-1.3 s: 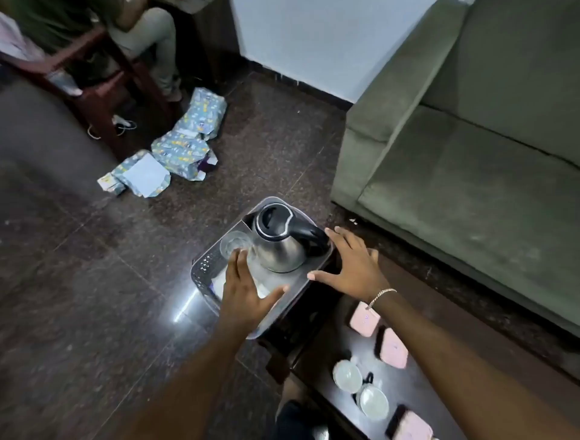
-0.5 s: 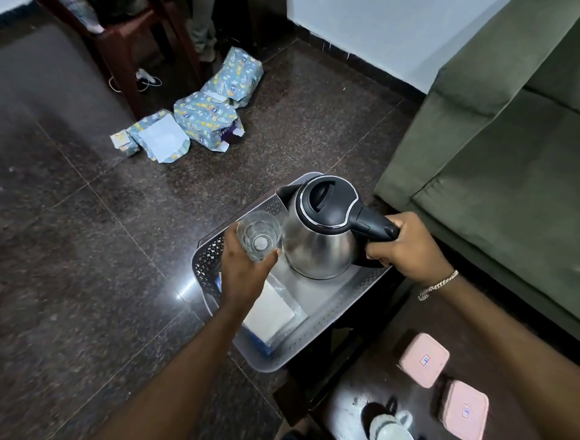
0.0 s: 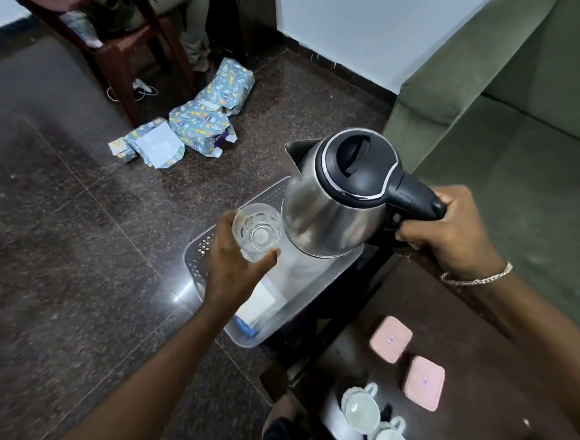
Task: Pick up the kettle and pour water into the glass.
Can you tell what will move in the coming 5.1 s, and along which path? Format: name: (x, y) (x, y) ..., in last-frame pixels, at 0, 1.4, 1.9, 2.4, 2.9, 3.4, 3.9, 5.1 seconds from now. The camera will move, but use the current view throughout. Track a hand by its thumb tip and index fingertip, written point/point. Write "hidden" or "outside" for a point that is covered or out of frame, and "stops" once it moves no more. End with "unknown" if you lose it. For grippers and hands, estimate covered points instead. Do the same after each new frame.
steel kettle with black handle: (343, 192) outside outside outside outside outside outside outside
clear drinking glass: (257, 230) outside outside (490, 438) (486, 436) (485, 433) (482, 431) (480, 431)
left hand: (278, 252)/(245, 218) outside/(500, 431) outside/(494, 422) outside/(489, 420) outside/(488, 419) outside/(488, 421) outside/(487, 419) outside/(481, 409)
right hand: (394, 235)/(418, 232) outside outside outside outside outside outside outside

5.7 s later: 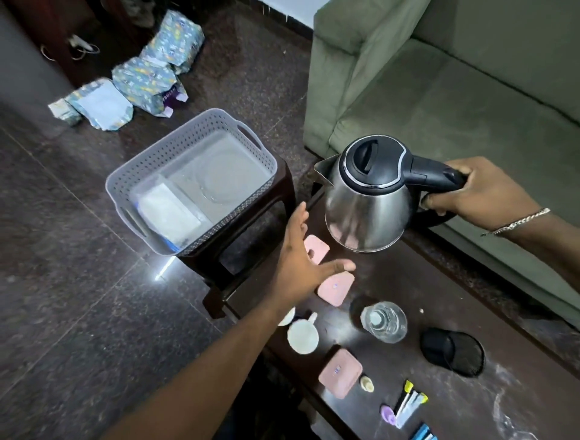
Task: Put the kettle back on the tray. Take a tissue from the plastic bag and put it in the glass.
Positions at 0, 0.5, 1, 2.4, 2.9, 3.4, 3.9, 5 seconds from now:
steel kettle with black handle: (370, 192) (280, 134) (217, 130) (217, 154) stops
clear zip bag with blue seal: (169, 212) (169, 212) (169, 212) (169, 212) (162, 209) (172, 205) (281, 214) (461, 287)
white tissue: (167, 212) (167, 212) (167, 212) (167, 212) (162, 211) (178, 191) (315, 205) (462, 276)
left hand: (355, 266)/(305, 204) (278, 179)/(233, 121) (217, 164)/(182, 113) (169, 214)/(154, 170) (166, 196)/(151, 200) (170, 190)/(166, 194) (231, 184)/(225, 180) (482, 266)/(479, 253)
right hand: (426, 205)/(434, 199) (323, 139)/(326, 129) (247, 135)/(233, 119) (151, 190)/(161, 170) (152, 227)/(169, 203) (168, 196)/(177, 203) (338, 210)/(349, 197) (489, 286)/(467, 293)

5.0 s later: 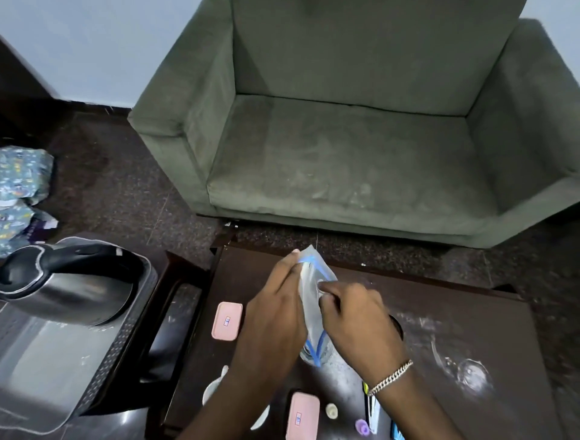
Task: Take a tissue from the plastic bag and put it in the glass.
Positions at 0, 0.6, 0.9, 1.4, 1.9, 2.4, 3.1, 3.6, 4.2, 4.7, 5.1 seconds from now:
clear zip bag with blue seal: (314, 304) (331, 273) (292, 265) (291, 295) (317, 310) (346, 315) (344, 318) (343, 316) (337, 312) (315, 289) (307, 295)
white tissue: (310, 295) (292, 281) (283, 275) (316, 283) (373, 286) (420, 305) (418, 327) (395, 330) (391, 333) stops
left hand: (303, 289)/(311, 270) (318, 351)/(334, 306) (276, 288)/(278, 256) (267, 293)/(276, 261) (291, 304)/(302, 272) (319, 308)/(330, 279) (322, 310)/(333, 281) (321, 308)/(331, 281) (318, 302)/(321, 276) (276, 294)/(286, 267) (301, 293)/(283, 294)
right hand: (330, 292)/(322, 305) (321, 276)/(315, 280) (285, 303)/(273, 299) (342, 284)/(342, 283) (402, 288)/(396, 278) (445, 292)/(435, 284) (426, 330)/(429, 322) (414, 340)/(413, 338) (397, 322)/(420, 303) (347, 319)/(342, 305) (351, 315)/(334, 308)

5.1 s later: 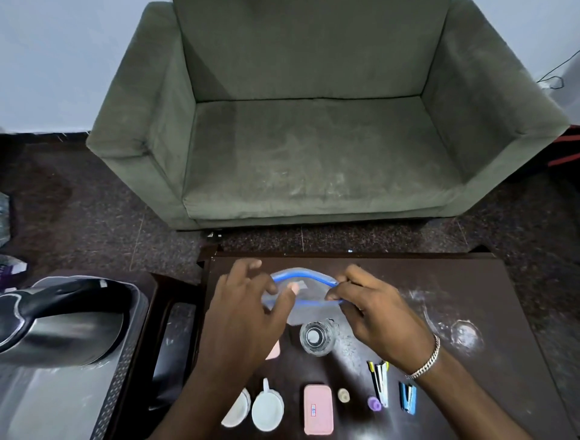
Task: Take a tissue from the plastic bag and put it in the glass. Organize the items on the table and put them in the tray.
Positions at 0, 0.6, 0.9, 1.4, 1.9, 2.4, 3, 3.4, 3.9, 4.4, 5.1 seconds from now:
clear zip bag with blue seal: (301, 290) (318, 289) (326, 272) (323, 258) (329, 256) (326, 275) (327, 283) (317, 288) (239, 307) (68, 405) (70, 408)
left hand: (295, 290)/(278, 294) (273, 280)/(270, 273) (290, 262)/(255, 217) (308, 291)/(298, 240) (302, 279)/(297, 239) (290, 269)/(285, 272) (308, 287)/(307, 282) (292, 302)/(297, 261) (189, 331)/(188, 295) outside/(4, 398) (36, 438)/(48, 394)
right hand: (345, 301)/(328, 297) (361, 274)/(374, 269) (378, 219)/(392, 200) (346, 271)/(345, 235) (354, 274)/(358, 231) (364, 264)/(361, 264) (361, 256)/(367, 234) (337, 302)/(331, 269) (254, 324)/(241, 278) (79, 409)/(77, 384) (40, 428)/(32, 419)

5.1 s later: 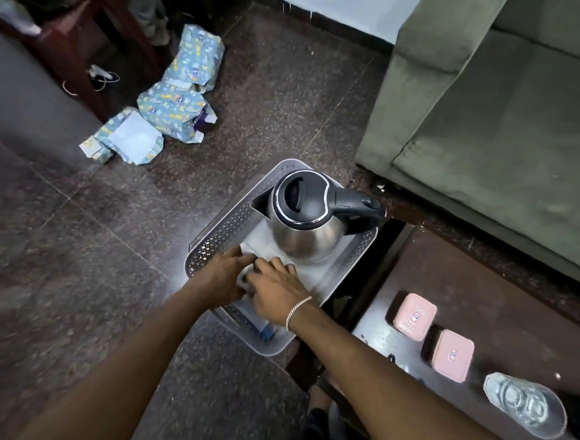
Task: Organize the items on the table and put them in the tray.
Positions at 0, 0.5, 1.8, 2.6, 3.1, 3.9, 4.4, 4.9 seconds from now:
clear zip bag with blue seal: (255, 281) (253, 287) (239, 276) stops
pink lidded box: outside outside outside outside outside (422, 404) (270, 304) (277, 305)
small cream bottle: outside outside outside outside outside (484, 422) (311, 315) (285, 306)
left hand: (244, 297)/(257, 265) (243, 304)/(257, 257) (413, 384)/(428, 282) outside/(525, 397) outside/(493, 438) outside/(415, 369) (282, 336)/(257, 289) (285, 327)/(269, 299)
right hand: (256, 296)/(249, 282) (262, 313)/(262, 303) (422, 380)/(471, 297) outside outside (486, 435)/(491, 424) (312, 323)/(314, 312) (283, 313)/(291, 311)

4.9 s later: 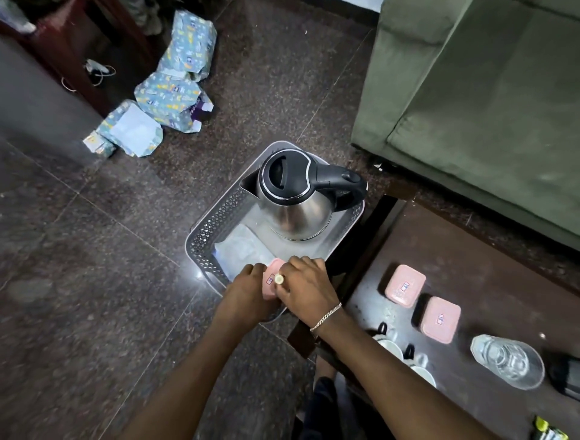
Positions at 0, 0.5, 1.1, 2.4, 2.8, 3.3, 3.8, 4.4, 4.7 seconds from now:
pink lidded box: (405, 286) (405, 286) (411, 289) (359, 270) (229, 252) (227, 246) (230, 248) (228, 253) (228, 253)
pink lidded box: (440, 319) (440, 319) (439, 318) (396, 300) (285, 275) (243, 260) (242, 264) stops
left hand: (280, 298)/(266, 274) (271, 303)/(251, 262) (413, 320)/(422, 273) (390, 283)/(369, 262) (229, 252)/(240, 231) (222, 243)/(235, 229) (226, 244)/(235, 224) (320, 283)/(314, 267) (378, 371)/(384, 325)
right hand: (278, 285)/(286, 283) (290, 294)/(297, 273) (440, 336)/(455, 302) (394, 329)/(414, 281) (274, 299)/(300, 251) (232, 271)/(261, 248) (241, 287)/(261, 256) (356, 303)/(363, 277) (407, 379)/(413, 350)

